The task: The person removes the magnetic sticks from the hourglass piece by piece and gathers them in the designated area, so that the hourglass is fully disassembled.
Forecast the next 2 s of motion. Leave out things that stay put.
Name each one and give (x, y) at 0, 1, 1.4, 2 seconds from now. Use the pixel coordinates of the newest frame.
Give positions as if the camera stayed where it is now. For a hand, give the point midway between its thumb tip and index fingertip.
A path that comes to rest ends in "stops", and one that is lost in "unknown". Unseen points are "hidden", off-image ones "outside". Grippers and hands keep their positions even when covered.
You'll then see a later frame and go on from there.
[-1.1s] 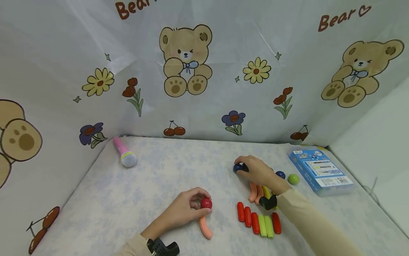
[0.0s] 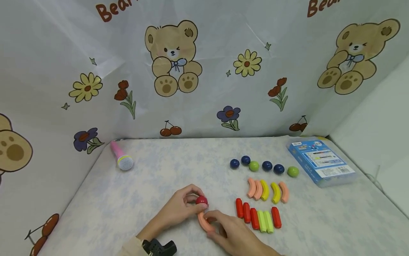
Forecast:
pink curved magnetic stick: (204, 223) (257, 187) (290, 189) (287, 192)
right hand: (206, 229) (257, 186) (287, 190) (286, 190)

